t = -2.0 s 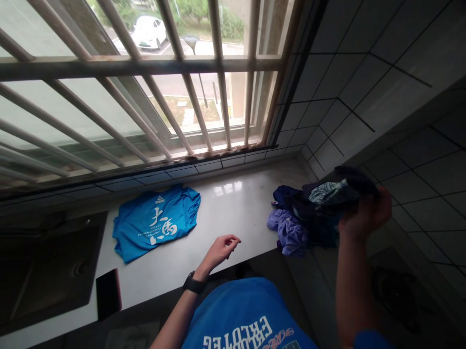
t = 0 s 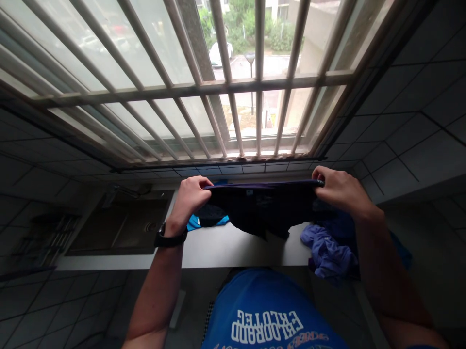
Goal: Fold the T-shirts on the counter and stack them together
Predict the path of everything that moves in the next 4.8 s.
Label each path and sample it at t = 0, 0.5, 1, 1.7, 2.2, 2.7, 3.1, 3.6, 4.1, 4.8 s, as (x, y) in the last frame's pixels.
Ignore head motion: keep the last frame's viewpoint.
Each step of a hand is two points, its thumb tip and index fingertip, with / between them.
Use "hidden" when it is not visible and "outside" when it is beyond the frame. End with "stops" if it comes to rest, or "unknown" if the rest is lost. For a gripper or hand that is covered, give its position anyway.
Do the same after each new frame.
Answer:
dark purple T-shirt with patterned sleeves: (264, 206) (267, 206) (265, 238) (260, 225) (260, 224) (266, 216) stops
left hand: (205, 195)/(213, 190) (212, 209)/(205, 203) (181, 236)/(191, 220) (224, 195)/(220, 202) (220, 193)/(218, 202) (229, 180)/(228, 188) (234, 203)/(233, 199) (246, 244)/(248, 245) (237, 201)/(236, 199) (231, 187)/(231, 185)
right hand: (315, 190)/(313, 186) (330, 209)/(336, 205) unknown

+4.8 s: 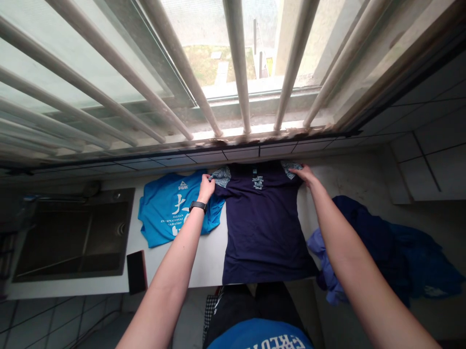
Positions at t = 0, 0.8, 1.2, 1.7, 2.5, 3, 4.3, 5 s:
dark purple T-shirt with patterned sleeves: (262, 221) (261, 225) (261, 227) (265, 229) (260, 228) (262, 225) (263, 244) (268, 251)
left hand: (213, 181)/(213, 177) (218, 175)/(217, 181) (233, 177)/(233, 180) (258, 190)/(256, 189) (242, 185)/(242, 185) (213, 179)/(214, 178) (203, 286)/(216, 278) (247, 237)/(245, 223)
right hand: (289, 170)/(293, 166) (271, 187)/(273, 182) (264, 193)/(267, 194) unknown

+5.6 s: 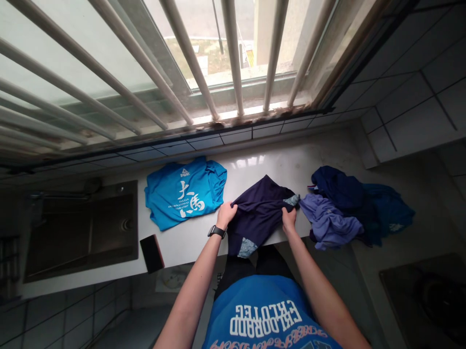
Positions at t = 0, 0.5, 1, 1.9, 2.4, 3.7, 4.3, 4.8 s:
dark purple T-shirt with patterned sleeves: (259, 213) (260, 216) (258, 203) (254, 197) (253, 202) (251, 190) (255, 202) (254, 204)
left hand: (234, 206)/(235, 208) (240, 221)/(237, 221) unknown
right hand: (283, 208)/(286, 205) (285, 192)/(281, 196) (279, 175)/(277, 171) (275, 235)/(266, 232) (278, 214)/(275, 211) (271, 203)/(264, 195) (275, 199)/(279, 192) (272, 192)/(273, 184)

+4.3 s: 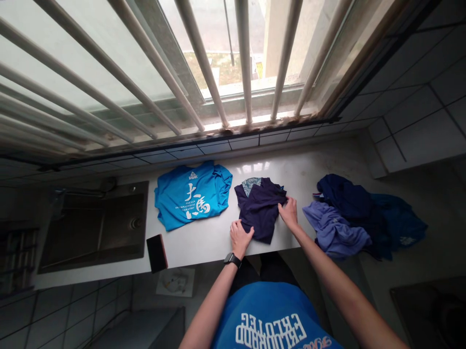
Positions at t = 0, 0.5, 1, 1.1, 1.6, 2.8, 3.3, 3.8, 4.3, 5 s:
turquoise T-shirt with white print: (192, 194) (192, 194) (192, 194) (192, 194) (192, 195) (194, 209) (194, 209) (195, 213) (198, 223) (198, 217)
left hand: (251, 228)/(244, 222) (249, 210)/(246, 207) (249, 199)/(236, 196) (252, 201)/(238, 196) (219, 210)/(216, 207) (172, 217)/(169, 217) (175, 219)/(172, 218) (214, 240)/(214, 227) (183, 245)/(180, 241) (174, 230)/(177, 225)
right hand: (279, 205)/(284, 198) (277, 198)/(278, 190) (264, 197)/(273, 184) (265, 195)/(277, 184) (263, 190)/(261, 183) (219, 198)/(219, 195) (215, 203)/(228, 194) (223, 216)/(235, 203) (231, 222)/(221, 213) (235, 225)/(233, 224)

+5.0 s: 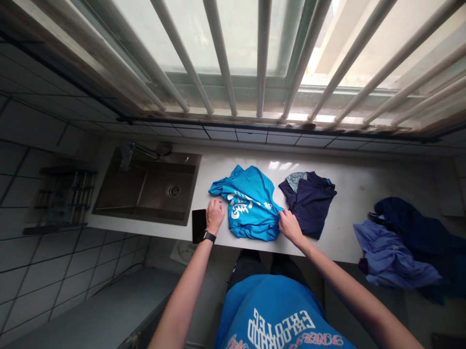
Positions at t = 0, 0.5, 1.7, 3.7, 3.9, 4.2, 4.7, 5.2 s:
dark purple T-shirt with patterned sleeves: (309, 202) (309, 202) (309, 202) (329, 192) (320, 192) (290, 177) (257, 172) (254, 169)
turquoise T-shirt with white print: (249, 202) (248, 202) (236, 191) (317, 200) (315, 197) (280, 191) (237, 179) (235, 173)
left hand: (221, 208)/(224, 203) (230, 231)/(237, 227) (225, 202)/(220, 191) (299, 203)/(286, 196) (302, 201)/(291, 193) (262, 192)/(260, 192) (233, 188)/(225, 179) (241, 199)/(242, 188)
right hand: (280, 220)/(276, 217) (280, 224)/(274, 224) (251, 202)/(248, 191) (315, 197)/(321, 195) (304, 197)/(307, 191) (277, 193)/(275, 181) (247, 184)/(257, 175) (243, 192)/(239, 181)

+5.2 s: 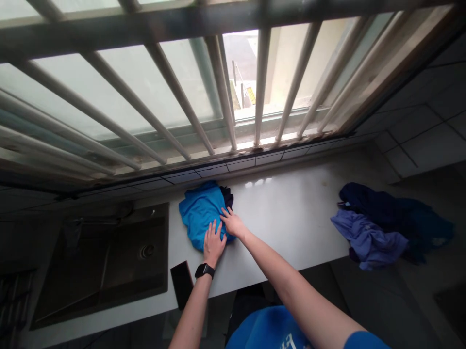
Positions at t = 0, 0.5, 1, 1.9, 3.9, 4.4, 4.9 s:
turquoise T-shirt with white print: (204, 214) (216, 218) (313, 252) stops
lavender T-shirt: (368, 238) (368, 238) (364, 231) (317, 237) (330, 261) (304, 244) hidden
left hand: (222, 235)/(220, 222) (228, 231)/(223, 225) (307, 260)/(304, 257) (306, 231)/(301, 238) (357, 243)/(336, 246) (248, 239)/(247, 245) unknown
right hand: (222, 226)/(216, 216) (325, 242)/(324, 236) (389, 232)/(384, 232) (351, 226)/(338, 222) (350, 264)/(338, 252) (376, 228)/(361, 220) unknown

